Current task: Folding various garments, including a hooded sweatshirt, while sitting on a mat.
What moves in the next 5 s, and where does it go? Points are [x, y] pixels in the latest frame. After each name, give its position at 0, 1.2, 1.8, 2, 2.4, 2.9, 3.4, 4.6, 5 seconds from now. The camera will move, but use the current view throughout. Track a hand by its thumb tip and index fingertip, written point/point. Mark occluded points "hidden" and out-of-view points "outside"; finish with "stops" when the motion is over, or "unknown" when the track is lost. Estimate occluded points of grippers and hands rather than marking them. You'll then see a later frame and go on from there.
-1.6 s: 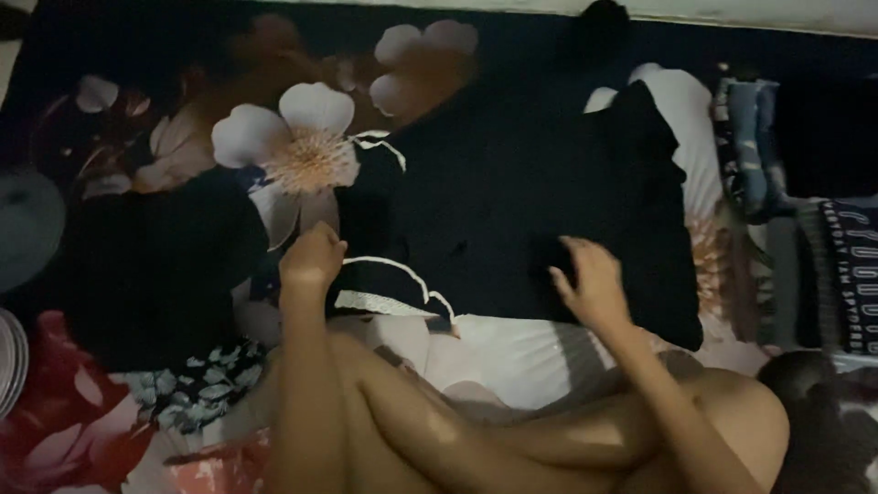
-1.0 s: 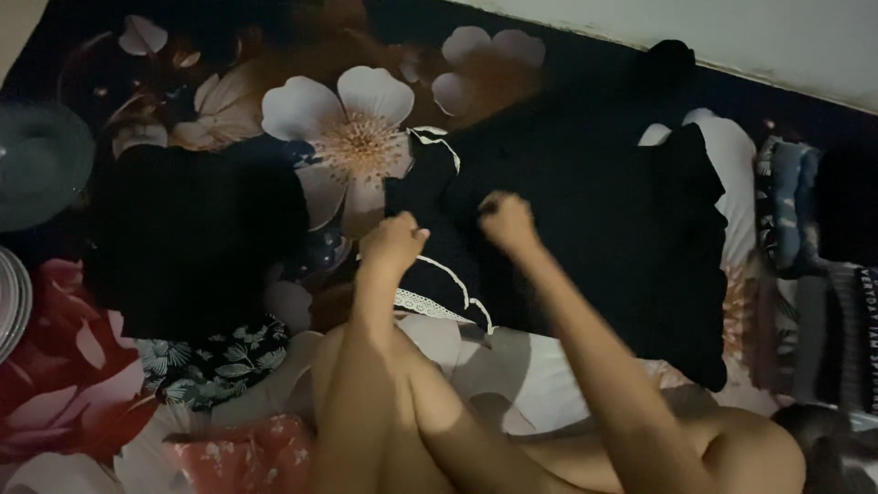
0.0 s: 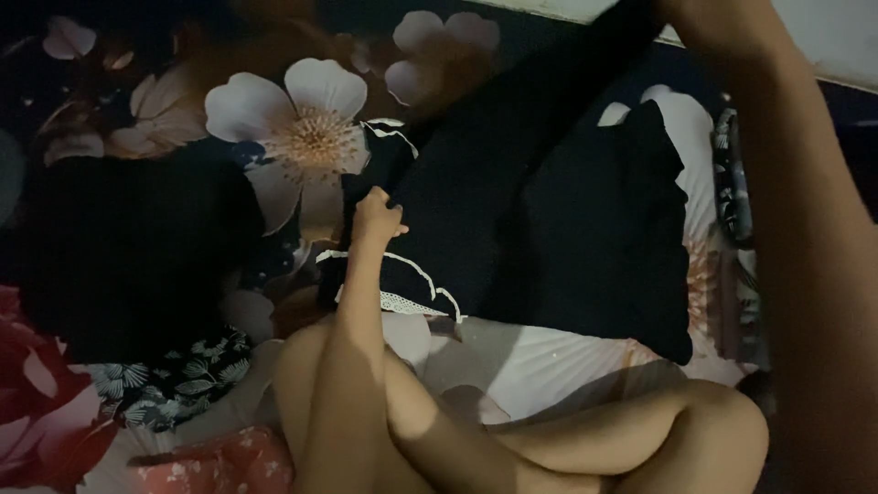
black long-sleeved top with white lace trim: [514, 222] [529, 219] [526, 218] [529, 215] [527, 218] [530, 218] [527, 219] [541, 218] [544, 226]
left hand: [400, 206]/[389, 197] [406, 249]/[383, 233] [390, 278]/[370, 248] [393, 264]/[362, 243] [392, 283]/[365, 250] [395, 269]/[382, 237] [514, 210]/[511, 189] [451, 307]/[452, 278] [411, 281]/[414, 278]
right hand: [660, 13]/[660, 14] [666, 270]/[668, 257] [661, 276]/[701, 256] [652, 296]/[711, 253] [657, 289]/[709, 246] [601, 290]/[637, 248] [640, 262]/[666, 236] [650, 316]/[651, 297] [664, 323]/[658, 312]

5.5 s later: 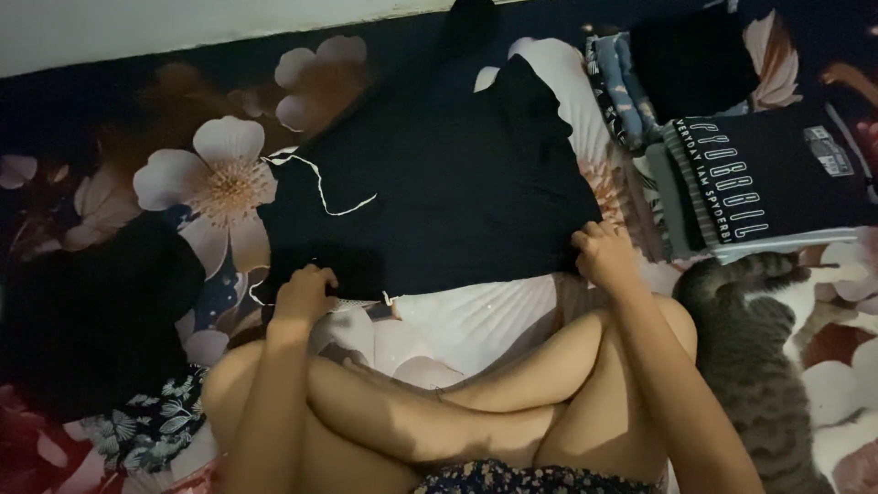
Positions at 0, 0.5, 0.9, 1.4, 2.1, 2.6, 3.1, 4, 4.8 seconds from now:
black long-sleeved top with white lace trim: [429, 193] [430, 192] [428, 191] [422, 195] [416, 201] [421, 198] [427, 202] [427, 210] [422, 220]
left hand: [332, 302]/[331, 287] [319, 297]/[320, 286] [334, 277]/[335, 263] [405, 260]/[402, 225] [407, 217]/[397, 190] [393, 205]/[384, 188] [452, 268]/[442, 223] [297, 228]/[279, 213] [326, 211]/[308, 185]
right hand: [585, 246]/[578, 244] [593, 250]/[590, 242] [583, 242]/[584, 227] [567, 198]/[575, 190] [571, 184]/[575, 177] [563, 182]/[576, 174] [506, 223]/[515, 183] [520, 223]/[525, 190] [483, 181]/[488, 148]

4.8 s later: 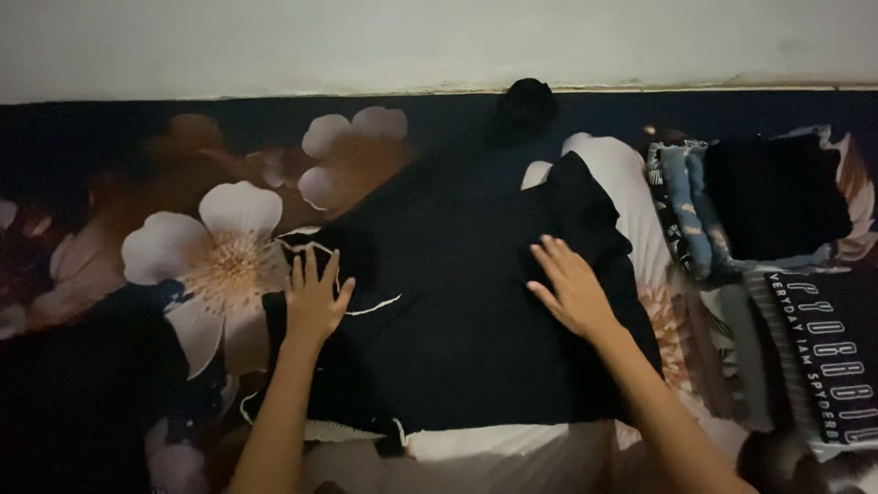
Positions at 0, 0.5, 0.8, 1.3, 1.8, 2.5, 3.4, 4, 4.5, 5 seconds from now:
black long-sleeved top with white lace trim: [460, 309] [459, 308] [460, 311] [463, 306] [462, 308] [453, 309] [462, 338] stops
left hand: [351, 282]/[334, 251] [352, 283]/[330, 253] [351, 285]/[330, 254] [350, 282]/[328, 253] [344, 216]/[334, 200] [287, 218]/[288, 239] [401, 342]/[396, 304] [449, 332]/[448, 316] [487, 350]/[491, 337] [479, 338]/[475, 320]
right hand: [534, 279]/[542, 241] [589, 229]/[618, 226] [610, 224]/[627, 222] [537, 234]/[540, 195] [560, 192]/[557, 178] [615, 222]/[621, 207] [603, 345]/[604, 318] [667, 354]/[660, 336] [637, 353]/[634, 352] [610, 332]/[682, 308]

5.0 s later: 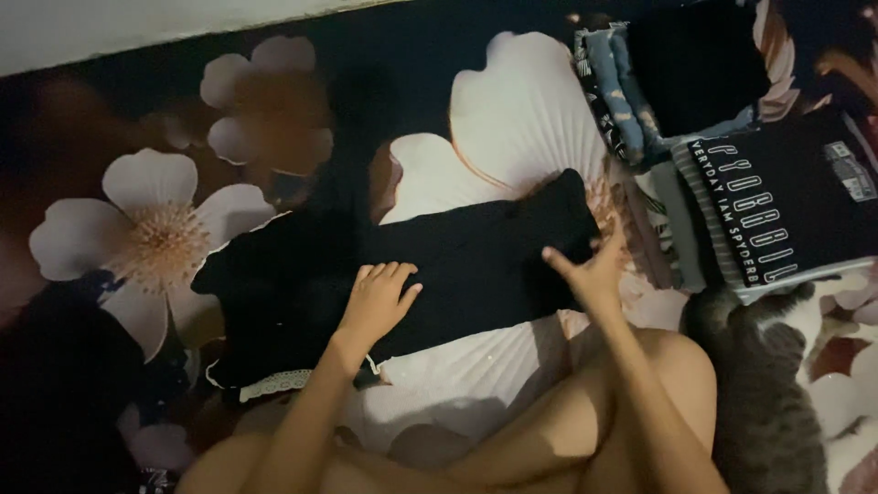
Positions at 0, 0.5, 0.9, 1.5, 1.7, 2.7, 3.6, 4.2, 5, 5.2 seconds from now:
black long-sleeved top with white lace trim: [405, 285] [405, 288] [400, 288] [412, 286] [410, 285] [413, 285] [406, 302] [399, 307] [391, 321] [397, 319]
left hand: [418, 287]/[411, 270] [416, 293]/[412, 270] [414, 297]/[411, 272] [412, 303]/[409, 272] [408, 304]/[407, 275] [275, 280]/[268, 279] [296, 319]/[275, 271] [259, 286]/[256, 270] [210, 280]/[192, 288] [222, 287]/[204, 284]
right hand: [548, 253]/[613, 214] [597, 228]/[610, 201] [569, 172]/[586, 163] [512, 228]/[527, 192] [511, 227]/[526, 191] [386, 93]/[374, 96] [244, 258]/[236, 237] [279, 251]/[270, 186] [321, 194]/[274, 167] [318, 165]/[302, 168]

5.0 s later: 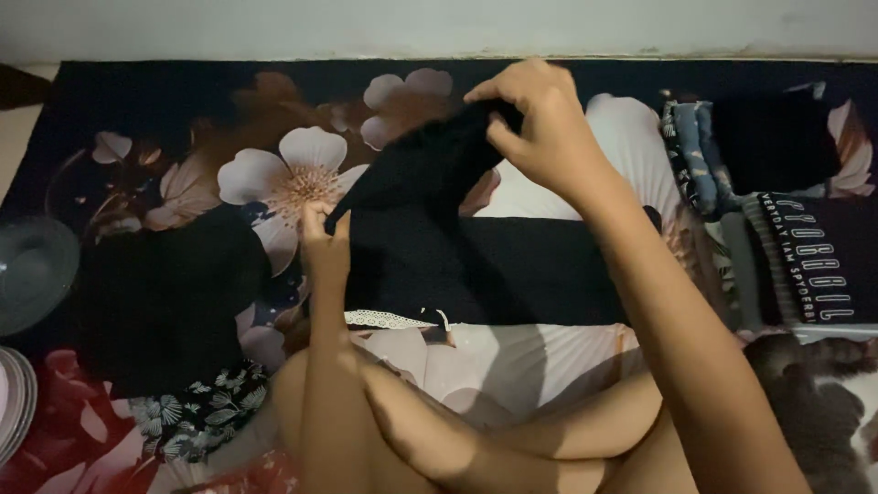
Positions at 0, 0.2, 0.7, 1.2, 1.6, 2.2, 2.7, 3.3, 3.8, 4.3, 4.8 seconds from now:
left hand: [346, 213]/[333, 214] [352, 221]/[342, 213] [419, 271]/[414, 255] [413, 274]/[401, 256] [404, 285]/[393, 269] [363, 263]/[325, 261] [436, 238]/[421, 222] [443, 245]/[434, 232] [482, 303]/[478, 242] [495, 321]/[509, 272] [506, 324]/[518, 302]
right hand: [490, 126]/[472, 97] [493, 107]/[487, 104] [600, 188]/[595, 168] [598, 269]/[608, 253] [605, 262]/[622, 230] [552, 266]/[568, 229] [573, 245]/[594, 219] [579, 235]/[582, 228] [593, 238]/[618, 216] [600, 252]/[626, 231] [592, 257]/[606, 253]

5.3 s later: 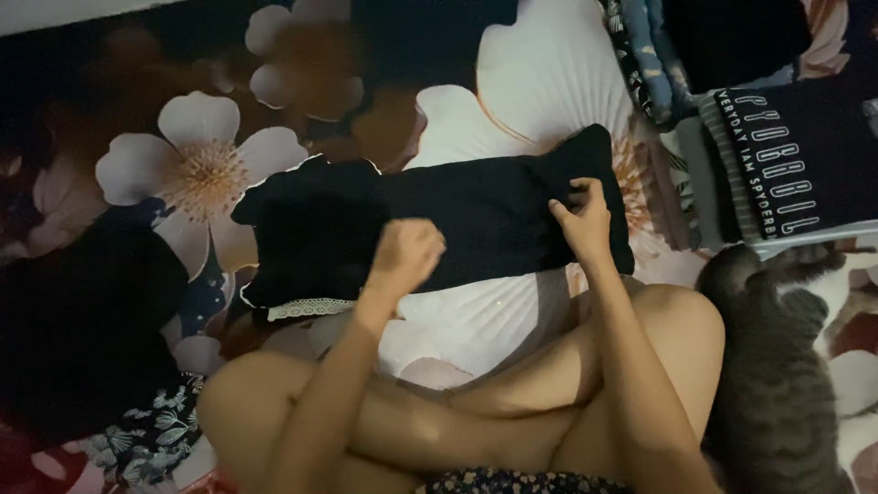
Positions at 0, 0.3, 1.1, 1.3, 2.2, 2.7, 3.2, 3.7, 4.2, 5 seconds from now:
black long-sleeved top with white lace trim: [432, 226] [434, 233] [429, 243] [431, 238] [430, 236] [434, 238] [449, 232] [442, 234] [433, 235] [371, 249]
left hand: [442, 252]/[440, 242] [393, 216]/[382, 189] [382, 213]/[375, 209] [377, 203]/[363, 186] [451, 253]/[439, 207] [472, 275]/[461, 219] [425, 248]/[405, 207] [475, 277]/[467, 231] [494, 280]/[484, 232] [420, 237]/[434, 240]
right hand: [553, 203]/[572, 184] [536, 196]/[548, 164] [554, 182]/[551, 173] [553, 175]/[564, 164] [541, 206]/[542, 188] [516, 230]/[519, 196] [516, 225]/[523, 186] [586, 202]/[633, 186] [566, 217]/[593, 202] [438, 264]/[428, 234]

